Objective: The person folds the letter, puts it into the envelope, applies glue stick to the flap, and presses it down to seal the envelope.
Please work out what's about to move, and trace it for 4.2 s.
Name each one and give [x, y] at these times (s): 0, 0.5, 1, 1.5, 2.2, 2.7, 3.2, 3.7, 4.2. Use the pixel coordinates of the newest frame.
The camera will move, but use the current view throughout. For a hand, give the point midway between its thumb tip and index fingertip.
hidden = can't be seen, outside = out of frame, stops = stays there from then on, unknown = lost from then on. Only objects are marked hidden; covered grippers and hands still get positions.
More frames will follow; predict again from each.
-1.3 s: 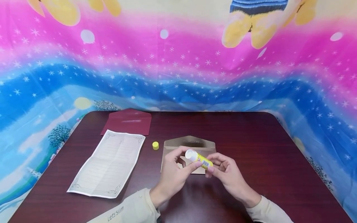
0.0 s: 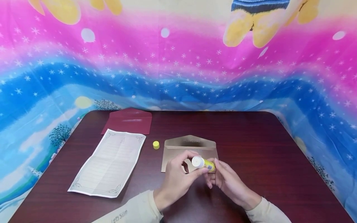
yellow glue stick: [205, 164] [202, 162] [200, 160] [203, 166] [204, 164] [211, 157] [213, 155] [201, 160] [203, 158]
left hand: [206, 166] [202, 161] [200, 160] [206, 170] [208, 165] [199, 159] [194, 160] [204, 160] [205, 158]
right hand: [210, 165] [209, 164] [208, 165] [207, 170] [210, 163] [217, 157] [218, 155] [212, 163] [210, 160]

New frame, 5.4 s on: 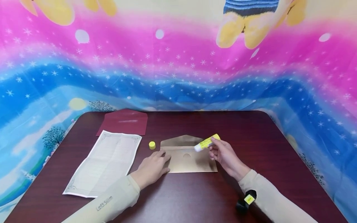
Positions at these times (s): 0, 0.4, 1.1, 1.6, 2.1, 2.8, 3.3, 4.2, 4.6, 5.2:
yellow glue stick: [208, 143] [193, 143] [180, 144] [180, 144] [189, 144] [199, 144] [192, 141] [181, 144] [187, 144] [200, 146]
right hand: [212, 141] [194, 142] [180, 146] [181, 146] [190, 147] [201, 147] [192, 144] [182, 147] [189, 147] [202, 149]

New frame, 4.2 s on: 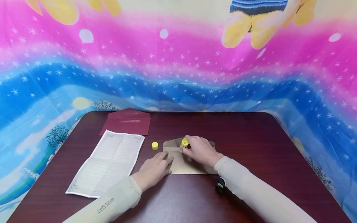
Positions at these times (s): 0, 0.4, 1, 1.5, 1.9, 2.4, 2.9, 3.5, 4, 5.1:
yellow glue stick: [184, 145] [190, 146] [203, 148] [211, 142] [213, 144] [209, 151] [207, 151] [199, 161] [197, 158] [196, 159]
left hand: [174, 165] [174, 165] [174, 165] [174, 165] [173, 165] [177, 162] [190, 160] [201, 153] [198, 154] [197, 154]
right hand: [186, 148] [192, 149] [205, 151] [211, 143] [216, 143] [215, 150] [211, 154] [204, 165] [204, 169] [204, 169]

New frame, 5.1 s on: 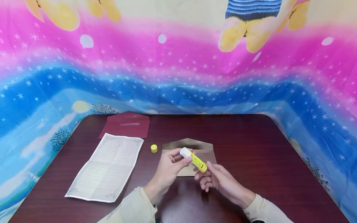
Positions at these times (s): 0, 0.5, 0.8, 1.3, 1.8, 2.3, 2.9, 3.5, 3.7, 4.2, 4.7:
yellow glue stick: [195, 160] [194, 161] [195, 161] [204, 155] [207, 157] [205, 159] [203, 161] [203, 156] [202, 154] [195, 163] [195, 169]
small yellow glue cap: [154, 148] [154, 148] [154, 148] [154, 148] [155, 149] [155, 149] [155, 150] [171, 146] [175, 150] [178, 161] [179, 168]
left hand: [196, 155] [195, 156] [196, 157] [189, 156] [175, 150] [160, 150] [155, 151] [175, 147] [179, 152] [181, 164] [183, 171]
right hand: [202, 170] [201, 170] [200, 170] [210, 158] [214, 160] [211, 161] [209, 162] [209, 157] [208, 155] [202, 166] [199, 171]

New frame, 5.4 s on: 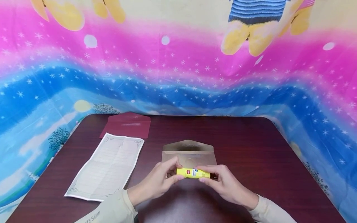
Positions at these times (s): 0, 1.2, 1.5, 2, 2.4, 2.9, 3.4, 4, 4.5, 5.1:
yellow glue stick: [195, 173] [195, 177] [206, 173] [229, 162] [246, 157] [251, 155] stops
small yellow glue cap: [181, 172] [186, 170] [196, 163] [222, 150] [241, 147] [247, 146] stops
left hand: [185, 176] [188, 171] [187, 173] [189, 177] [190, 180] [190, 182] [190, 184] [190, 185] [189, 182] [181, 161]
right hand: [198, 176] [193, 179] [203, 173] [227, 159] [244, 155] [251, 154] [251, 153] [250, 152] [251, 148] [236, 145]

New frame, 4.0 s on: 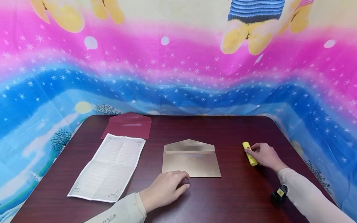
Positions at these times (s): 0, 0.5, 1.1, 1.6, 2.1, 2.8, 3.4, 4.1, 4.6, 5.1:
left hand: [190, 185] [190, 181] [181, 160] [176, 152] [176, 149] [179, 154] [179, 161] [198, 163] [197, 166] [183, 166]
right hand: [251, 151] [252, 147] [237, 144] [223, 151] [213, 152] [208, 154] [204, 161] [204, 162] [201, 165] [201, 165]

